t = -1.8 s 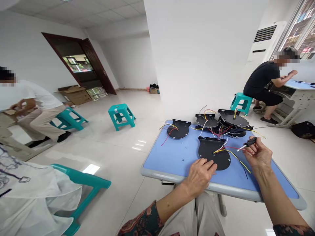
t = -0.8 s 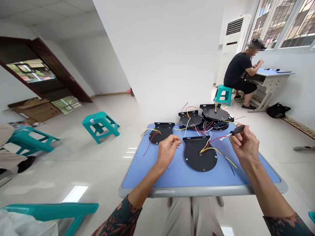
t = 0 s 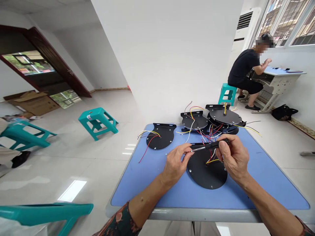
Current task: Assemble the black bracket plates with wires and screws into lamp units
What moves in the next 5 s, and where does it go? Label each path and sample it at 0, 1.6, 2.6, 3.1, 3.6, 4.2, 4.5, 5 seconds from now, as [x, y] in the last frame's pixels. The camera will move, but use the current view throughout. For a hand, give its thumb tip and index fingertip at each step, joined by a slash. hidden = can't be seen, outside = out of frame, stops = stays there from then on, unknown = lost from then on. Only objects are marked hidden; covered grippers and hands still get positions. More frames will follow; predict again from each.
black-handled screwdriver: [212, 145] [205, 185] [210, 146] [208, 148] [217, 150] [226, 162] [225, 164] [234, 174]
small silver screw: [191, 151] [186, 147] [190, 150] [191, 153] [205, 170] hidden hidden hidden
left hand: [190, 151]/[191, 145] [185, 147]/[185, 141] [189, 150]/[190, 143] [190, 154]/[194, 147] [206, 169]/[208, 162] [206, 181]/[222, 181] [207, 181]/[221, 181] [211, 185]/[215, 186]
right hand: [220, 142]/[218, 141] [217, 177]/[215, 171] [219, 144]/[216, 143] [214, 145]/[214, 144] [215, 142]/[216, 145] [223, 157]/[224, 161] [221, 158]/[221, 161] [238, 167]/[237, 171]

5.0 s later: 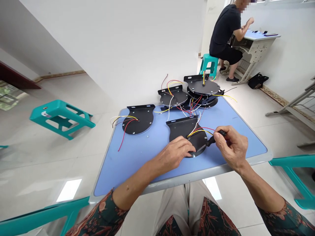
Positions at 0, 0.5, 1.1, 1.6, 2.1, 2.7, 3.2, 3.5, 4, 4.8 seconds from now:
black-handled screwdriver: [212, 140] [216, 146] [216, 143] [214, 143] [213, 145] [211, 146] [213, 152] [212, 152] [206, 149] [193, 143]
left hand: [193, 154]/[196, 154] [190, 147]/[192, 152] [192, 143]/[188, 142] [190, 142]/[187, 142] [190, 142]/[186, 141] [189, 145]/[194, 144] [192, 155]/[201, 153] [191, 156]/[201, 153] [190, 156]/[200, 153] [193, 154]/[197, 151]
right hand: [215, 133]/[215, 136] [221, 139]/[220, 141] [228, 139]/[226, 139] [227, 141]/[224, 139] [222, 147]/[223, 143] [218, 145]/[217, 144] [216, 150]/[216, 148] [214, 150]/[214, 148] [206, 148]/[207, 147] [187, 140]/[191, 143]

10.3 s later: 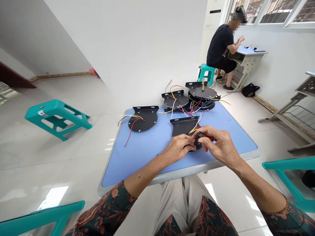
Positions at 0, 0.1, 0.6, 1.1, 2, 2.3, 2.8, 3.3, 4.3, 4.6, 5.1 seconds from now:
black-handled screwdriver: [199, 140] [199, 139] [198, 141] [199, 138] [205, 158] [208, 141] [207, 102] [205, 109] [203, 110] [201, 111] [203, 107]
small silver screw: [157, 155] [157, 155] [157, 155] [157, 155] hidden hidden hidden [188, 123] stops
left hand: [194, 147]/[196, 149] [194, 147]/[196, 149] [194, 147]/[197, 150] [194, 146]/[197, 148] [157, 153]/[159, 153] [162, 141]/[160, 143] [191, 121]/[188, 121] [188, 123]/[186, 119] [186, 123]/[186, 118] stops
right hand: [197, 137]/[194, 137] [197, 137]/[195, 138] [199, 137]/[193, 138] [199, 134]/[197, 135] [213, 146]/[207, 145] [219, 129]/[213, 129] [217, 91]/[213, 96] [214, 100]/[212, 101] [211, 105]/[208, 105] [210, 106]/[206, 107] [196, 111]/[193, 113]

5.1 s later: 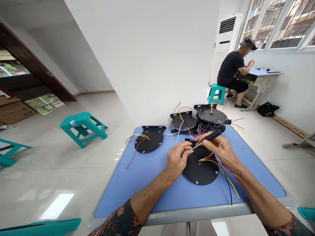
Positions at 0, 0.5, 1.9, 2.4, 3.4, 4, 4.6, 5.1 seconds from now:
black-handled screwdriver: [210, 137] [208, 138] [220, 133] [218, 137] [211, 142] [207, 145] stops
black bracket plate with wires: [200, 164] [200, 164] [201, 166] [202, 178] [201, 181] [201, 178] [200, 181] [199, 180]
small silver screw: [192, 149] [191, 148] [213, 149] [209, 150] [202, 152] [202, 153] hidden hidden
left hand: [190, 149]/[192, 145] [189, 148]/[194, 145] [202, 163]/[204, 165] [218, 194]/[206, 175] [227, 218]/[210, 173] [226, 205]/[210, 171] [202, 157]/[203, 157] [204, 155]/[206, 158]
right hand: [202, 141]/[199, 141] [202, 141]/[195, 142] [210, 140]/[212, 144] [208, 143]/[210, 148] [204, 147]/[204, 152] [201, 149]/[203, 155] unknown

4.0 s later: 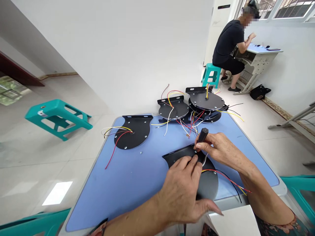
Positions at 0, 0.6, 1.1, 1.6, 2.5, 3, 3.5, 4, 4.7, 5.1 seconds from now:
black-handled screwdriver: [202, 137] [203, 138] [203, 139] [205, 142] [205, 144] [206, 146] [205, 145] [204, 141] [204, 142] [206, 147]
left hand: [222, 207]/[204, 167] [196, 150]/[197, 150] [198, 148]/[200, 151] [198, 148]/[201, 149] [198, 148]/[201, 152] [198, 148]/[200, 152] [198, 148]/[200, 151] [196, 147]/[201, 151] [199, 148]/[200, 151] [198, 149]/[200, 153]

